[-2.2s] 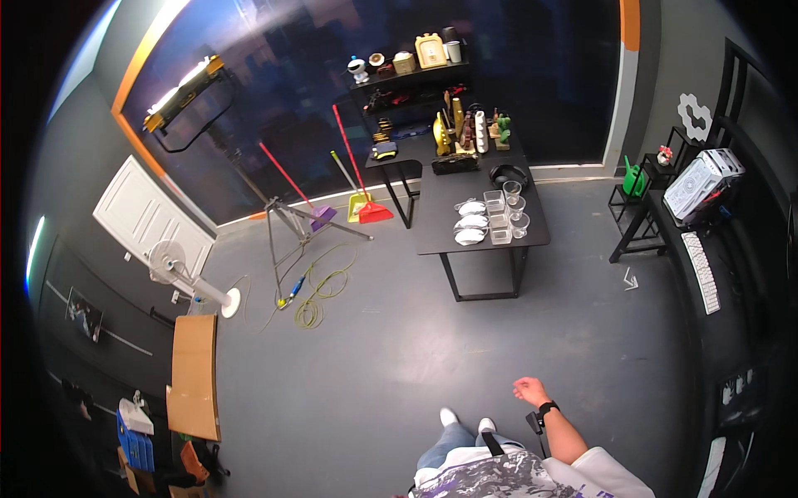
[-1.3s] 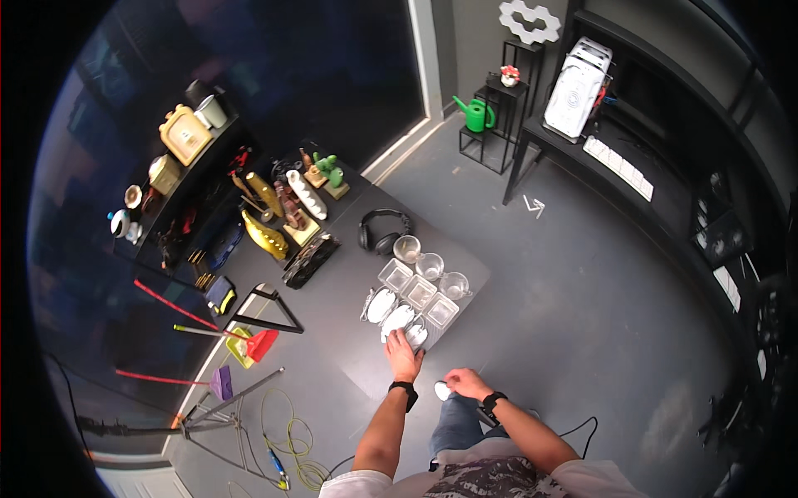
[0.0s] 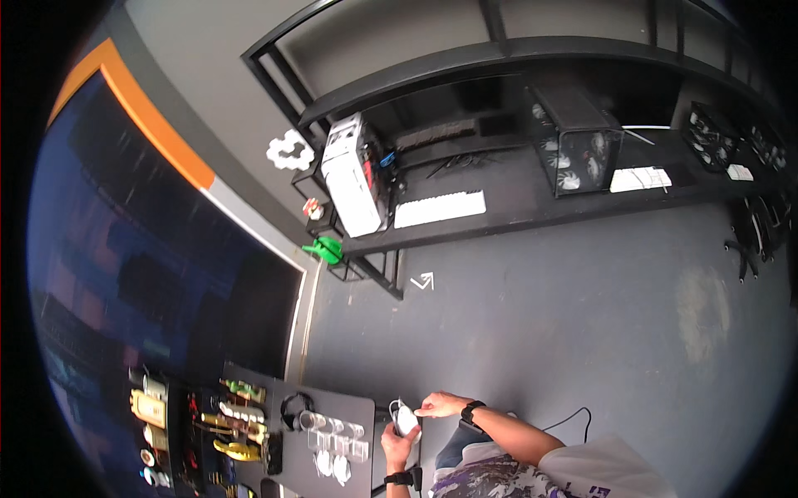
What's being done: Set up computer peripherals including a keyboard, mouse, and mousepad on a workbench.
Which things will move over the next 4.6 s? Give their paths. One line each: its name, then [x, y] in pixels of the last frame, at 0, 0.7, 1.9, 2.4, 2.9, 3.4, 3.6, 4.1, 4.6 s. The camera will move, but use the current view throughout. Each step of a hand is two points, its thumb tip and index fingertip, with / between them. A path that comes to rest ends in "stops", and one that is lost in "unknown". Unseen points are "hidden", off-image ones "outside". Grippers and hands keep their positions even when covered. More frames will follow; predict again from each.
white wired mouse: [405, 418] [502, 265] [520, 208] [527, 191] stops
white wired mouse: [342, 468] [342, 468] [342, 468] [342, 468] [342, 468] [342, 468] [342, 468] [342, 468] [387, 479]
left hand: [417, 428]/[403, 424] [489, 304]/[489, 300] [490, 291]/[486, 294] [473, 331]/[475, 332] [522, 466]/[522, 462] [595, 437]/[591, 433] [587, 452]/[586, 449] [477, 492]/[472, 493] [443, 470]/[419, 463]
right hand: [418, 411]/[426, 411] [498, 300]/[503, 291] [517, 282]/[525, 281] [544, 275]/[551, 278] [536, 297]/[537, 299] [488, 382]/[490, 381] [484, 439]/[481, 439] [463, 485]/[460, 482] [460, 477]/[461, 475]

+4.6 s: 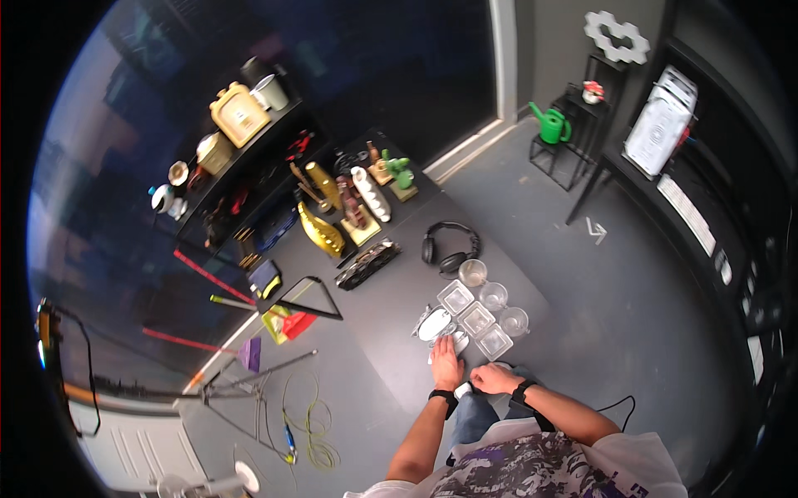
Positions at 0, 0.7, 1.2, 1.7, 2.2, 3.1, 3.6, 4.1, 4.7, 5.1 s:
white wired mouse: [455, 342] [455, 347] [479, 341] [572, 323] [677, 342] [735, 375] [746, 368] [753, 386] [767, 376] [767, 364]
left hand: [460, 362]/[449, 338] [458, 368]/[444, 344] [451, 358]/[438, 336] [494, 307]/[494, 293] [602, 295]/[606, 297] [685, 336]/[684, 340] [704, 329]/[703, 330] [705, 352]/[703, 353] [713, 361]/[712, 359] [705, 350]/[701, 349]
right hand: [474, 382]/[473, 380] [456, 358]/[467, 354] [442, 347]/[454, 338] [503, 303]/[507, 297] [614, 313]/[616, 310] [689, 354]/[683, 366] [708, 344]/[708, 350] [705, 366]/[702, 374] [720, 370]/[720, 378] [709, 369]/[713, 371]

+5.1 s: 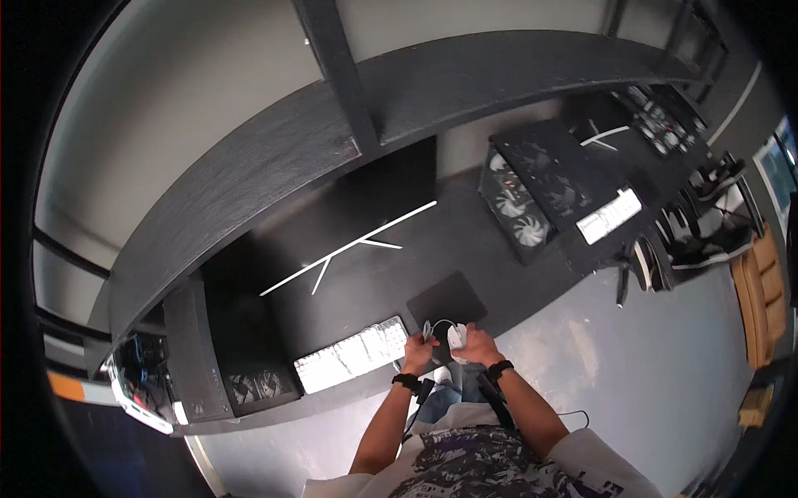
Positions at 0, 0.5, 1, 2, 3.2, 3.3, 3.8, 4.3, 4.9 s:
white wired mouse: [458, 339] [457, 316] [461, 325] hidden hidden hidden hidden hidden hidden
left hand: [434, 337]/[432, 340] [422, 355]/[416, 357] [442, 362]/[427, 363] [545, 461]/[545, 457] [527, 474]/[525, 469] [523, 479]/[521, 474] outside outside outside
right hand: [452, 352]/[469, 331] [445, 356]/[454, 335] [457, 354]/[466, 330] [474, 343]/[478, 342] [406, 409]/[409, 409] [407, 404]/[410, 404] [364, 471]/[367, 470] outside outside

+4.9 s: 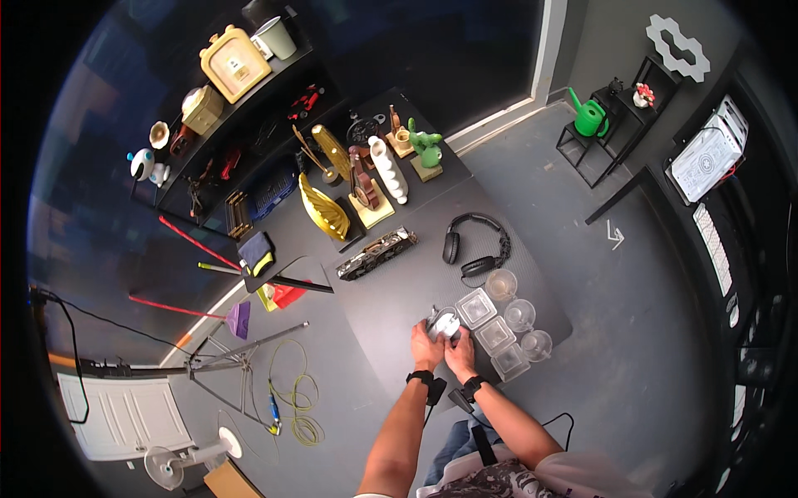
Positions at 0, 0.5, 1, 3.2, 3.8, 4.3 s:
white wired mouse: [446, 326] [436, 339] [555, 366] hidden hidden hidden
left hand: [441, 335]/[424, 321] [438, 334]/[424, 324] [501, 311]/[496, 300] [674, 477]/[676, 474] [694, 466]/[694, 464] [703, 469]/[702, 466]
right hand: [445, 340]/[461, 326] [438, 327]/[453, 314] [517, 309]/[533, 295] [675, 487]/[666, 489] [692, 475]/[686, 475] [704, 477]/[701, 481]

